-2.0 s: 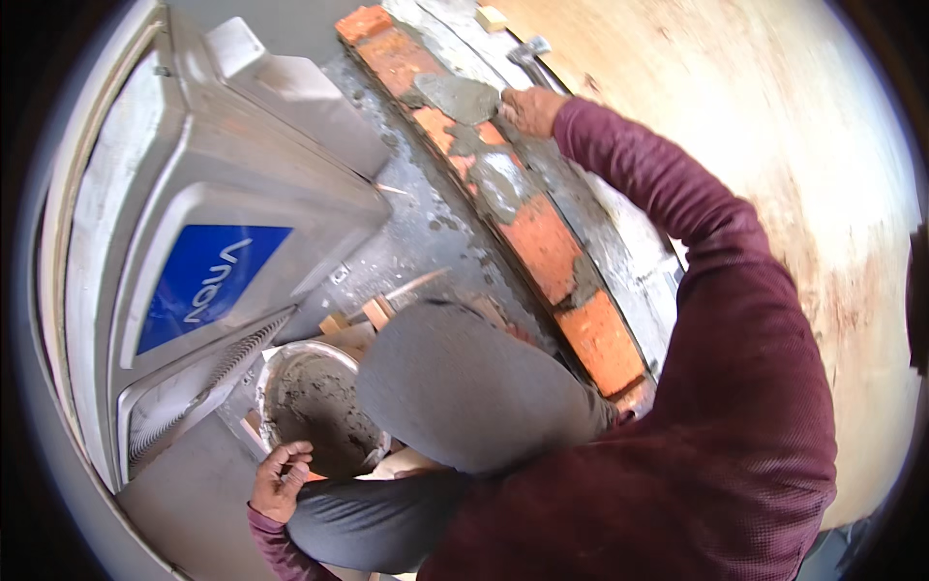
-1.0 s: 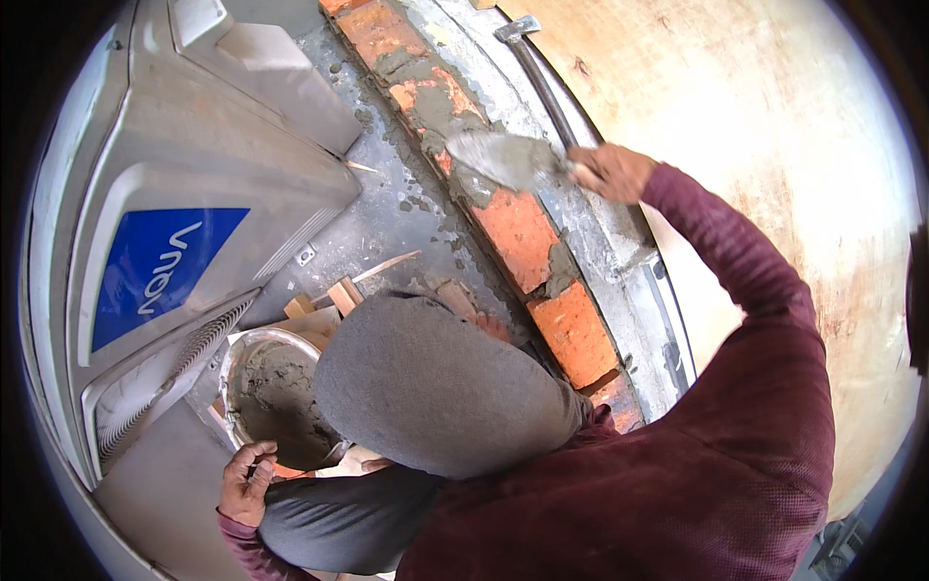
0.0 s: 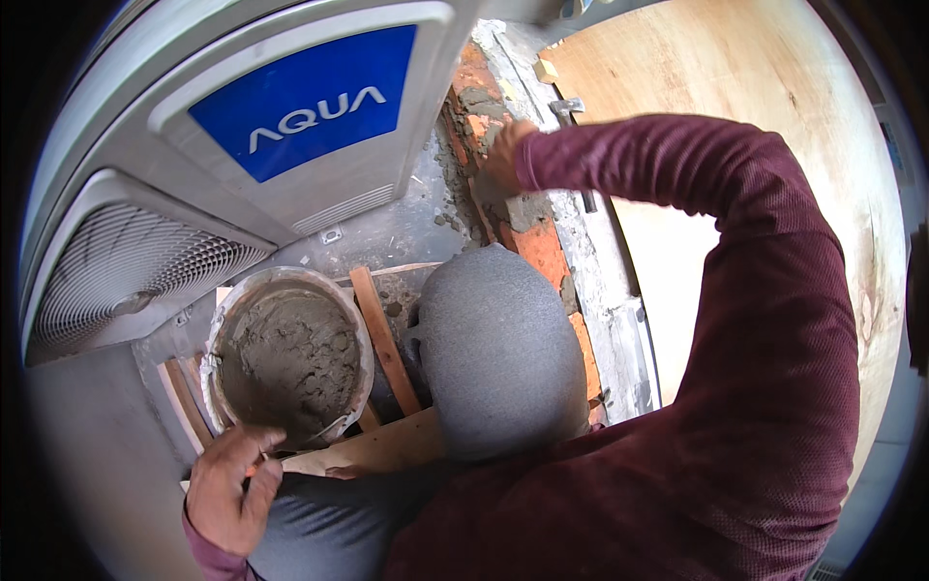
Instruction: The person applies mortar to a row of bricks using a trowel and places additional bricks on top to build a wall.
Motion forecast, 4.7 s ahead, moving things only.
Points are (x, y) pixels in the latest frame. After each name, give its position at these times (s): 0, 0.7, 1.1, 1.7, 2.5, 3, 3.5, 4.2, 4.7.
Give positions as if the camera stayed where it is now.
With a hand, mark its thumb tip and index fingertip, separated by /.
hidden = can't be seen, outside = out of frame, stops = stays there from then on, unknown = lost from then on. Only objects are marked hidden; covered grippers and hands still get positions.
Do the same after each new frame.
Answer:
wooden-handled steel trowel: (491, 182) (542, 260) (502, 106) (496, 144) (487, 205) (460, 218) (367, 302) (349, 366) (492, 214)
white bucket of mortar: (289, 359) (289, 359) (289, 359) (289, 359) (289, 359) (293, 362) (312, 359) (319, 359) (294, 355)
left hand: (280, 465)/(273, 445) (260, 495)/(256, 476) (166, 410)/(167, 403) (187, 453)/(197, 444) (148, 423)/(158, 416) (206, 386)/(221, 384) (241, 366)/(233, 345) (220, 401)/(212, 378) (99, 364)/(80, 340)
right hand: (497, 186)/(504, 167) (574, 251)/(575, 241) (525, 124)/(533, 122) (430, 33)/(436, 30) (522, 208)/(524, 193) (560, 237)/(533, 215) (408, 306)/(376, 301) (415, 365)/(391, 361) (560, 253)/(541, 244)

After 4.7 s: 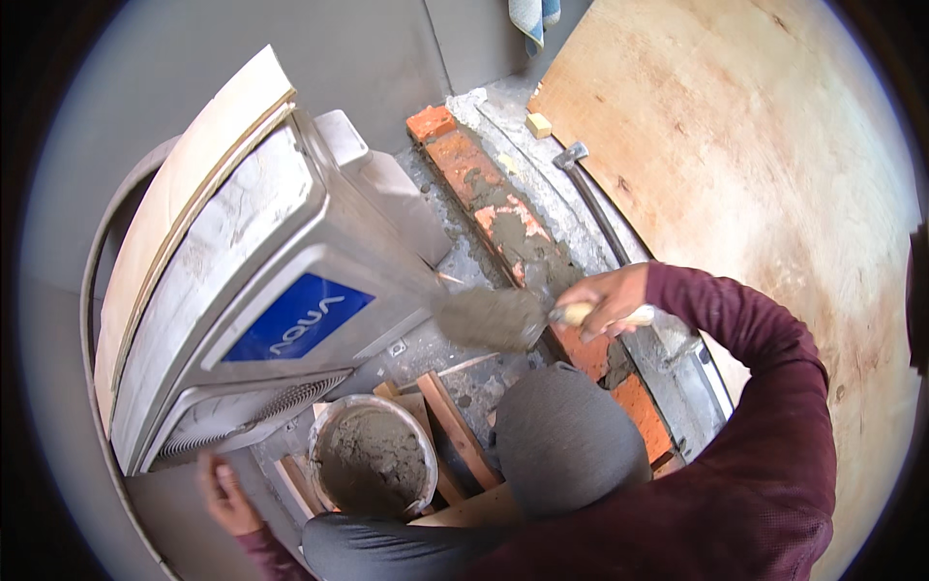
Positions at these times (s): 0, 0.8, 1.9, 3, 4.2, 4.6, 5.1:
wooden-handled steel trowel: (511, 318) (435, 80) (434, 100) (470, 105) (423, 123) (485, 113) (465, 114)
left hand: (222, 469)/(205, 453) (196, 403)/(108, 327) (195, 394)/(109, 318) (200, 392)/(114, 341) (200, 363)/(141, 315) (196, 390)/(131, 330) (187, 418)/(124, 360)
right hand: (584, 340)/(568, 332) (486, 99)/(478, 92) (471, 97)/(468, 99) (505, 122)/(505, 114) (438, 119)/(441, 131) (504, 126)/(512, 128) (489, 121)/(493, 119)

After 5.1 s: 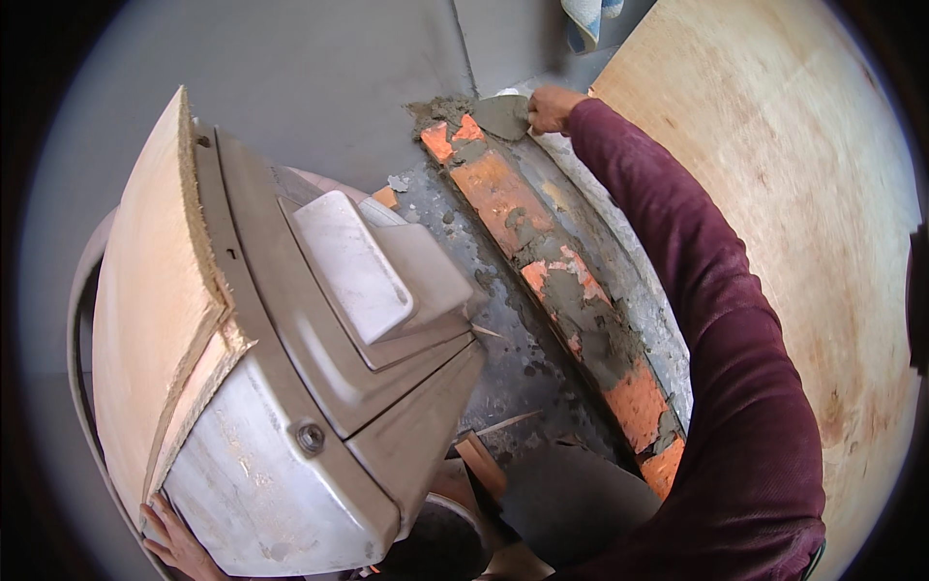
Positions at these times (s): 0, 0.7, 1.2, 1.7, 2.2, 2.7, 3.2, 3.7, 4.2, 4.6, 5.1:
wooden-handled steel trowel: (507, 116) (504, 117) (507, 115) (468, 160) (456, 199) (531, 186) (518, 179) (499, 165) (486, 141) (461, 128) (515, 217)
left hand: (234, 544)/(147, 497) (248, 566)/(161, 502) (259, 561)/(161, 496) (260, 564)/(162, 503) (260, 571)/(162, 508) (257, 561)/(159, 501) (255, 565)/(157, 511) (259, 562)/(159, 506) (259, 560)/(159, 502) (258, 551)/(156, 497) (258, 561)/(161, 504)
right hand: (539, 128)/(541, 123) (537, 128)/(550, 140) (547, 111)/(543, 115) (485, 145)/(489, 172) (482, 202)/(493, 222) (561, 193)/(574, 188) (549, 179)/(569, 190) (530, 177)/(538, 175) (512, 154)/(526, 153) (489, 125)/(500, 120) (523, 216)/(525, 209)

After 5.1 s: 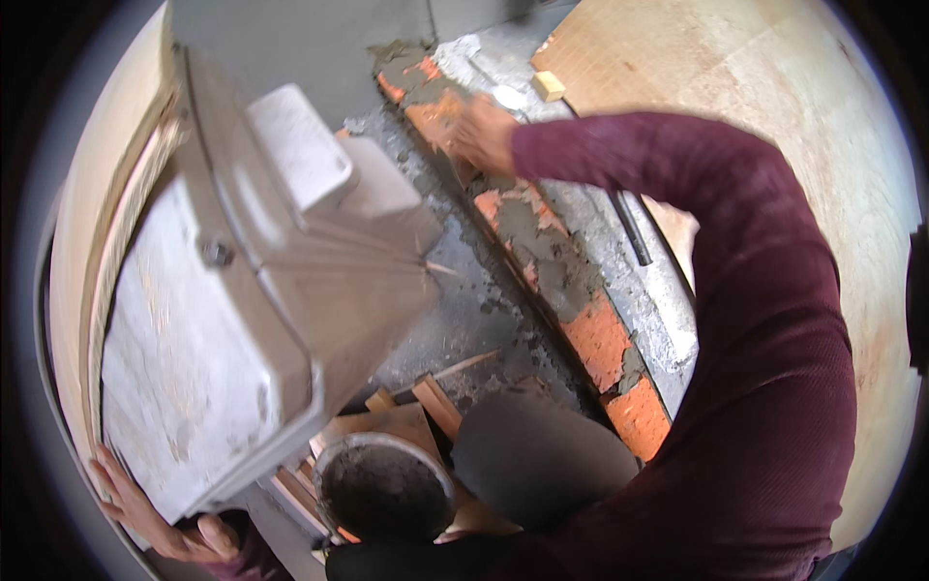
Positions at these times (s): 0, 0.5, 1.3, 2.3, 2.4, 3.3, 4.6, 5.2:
wooden-handled steel trowel: (464, 148) (477, 54) (498, 111) (528, 79) (568, 116) (580, 116) stops
dark-handled hammer: (629, 224) (629, 224) (629, 224) (629, 224) (629, 224) (561, 65) (464, 80) (447, 77)
left hand: (198, 514)/(104, 456) (194, 520)/(97, 450) (181, 522)/(94, 455) (191, 535)/(91, 474) (193, 519)/(94, 454) (501, 159)/(468, 137) (487, 146)/(457, 140) (490, 149)/(460, 141)
right hand: (472, 149)/(476, 142) (497, 99)/(492, 96) (514, 156)/(514, 153) (544, 120)/(545, 116) (581, 150)/(581, 147) (565, 100)/(566, 93) (489, 113)/(483, 84) (498, 107)/(473, 77)

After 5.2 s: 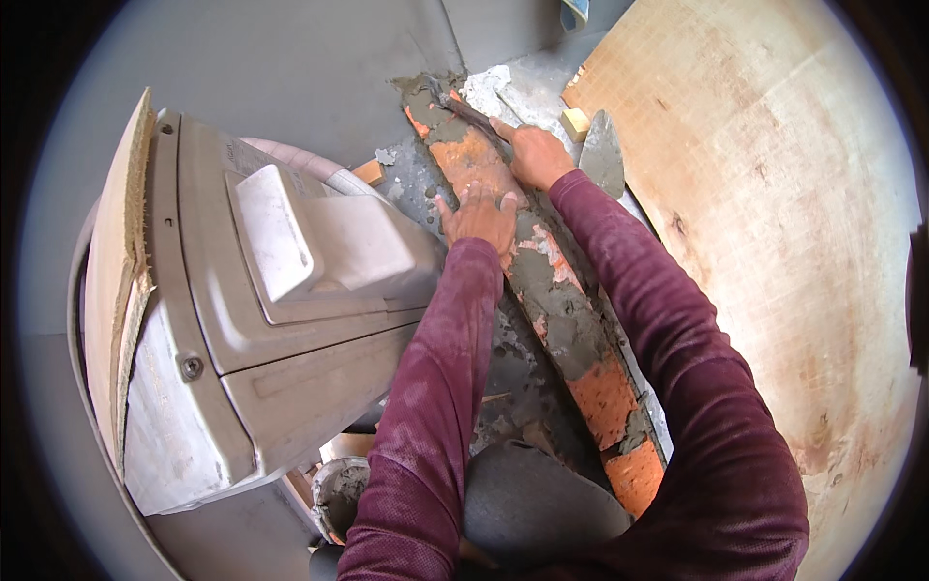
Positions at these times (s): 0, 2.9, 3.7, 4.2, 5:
wooden-handled steel trowel: (602, 160) (525, 209) (560, 259) (467, 199) (460, 201)
dark-handled hammer: (472, 115) (668, 311) stops
left hand: (509, 195)/(482, 184) (116, 464)/(88, 396) (123, 490)/(89, 400) (131, 475)/(106, 395) (128, 464)/(101, 389)
right hand: (520, 150)/(494, 118) (565, 228)/(584, 210) (576, 294)/(590, 293) (468, 243)/(486, 247) (464, 244)/(480, 246)

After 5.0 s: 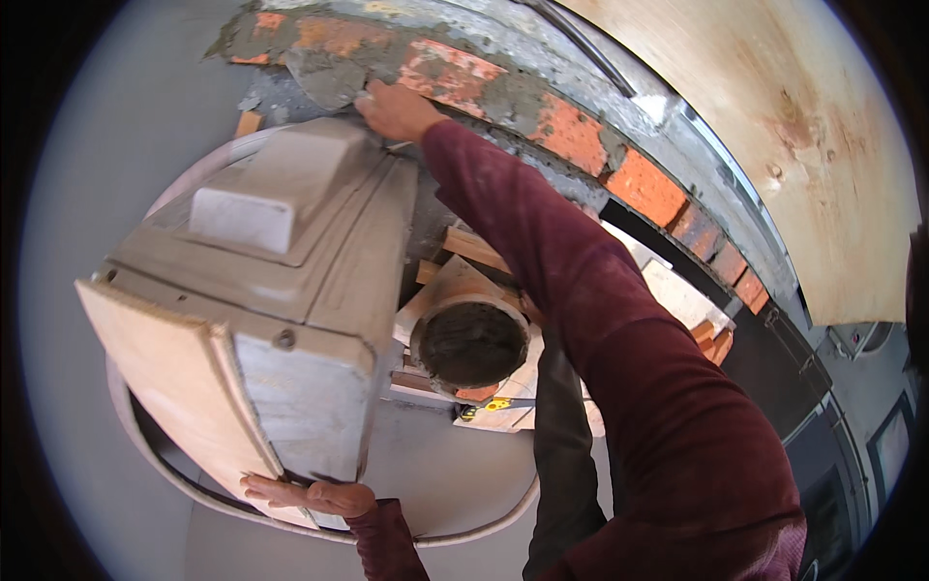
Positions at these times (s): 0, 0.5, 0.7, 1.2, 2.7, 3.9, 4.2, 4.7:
wooden-handled steel trowel: (334, 81) (519, 130) (587, 175) (489, 73) (598, 180) (596, 228) (587, 210) (593, 202)
left hand: (308, 495)/(247, 481) (303, 487)/(245, 473) (301, 486)/(243, 473) (303, 484)/(246, 475) (295, 481)/(235, 472) (285, 484)/(228, 472) (276, 485)/(223, 474) (249, 493)/(206, 479)
right hand: (364, 106)/(378, 96) (511, 176)/(520, 180) (571, 217)/(573, 218) (525, 82)/(530, 89) (592, 219)/(599, 224) (619, 233)/(616, 251) (610, 217)/(612, 233) (614, 220)/(621, 217)

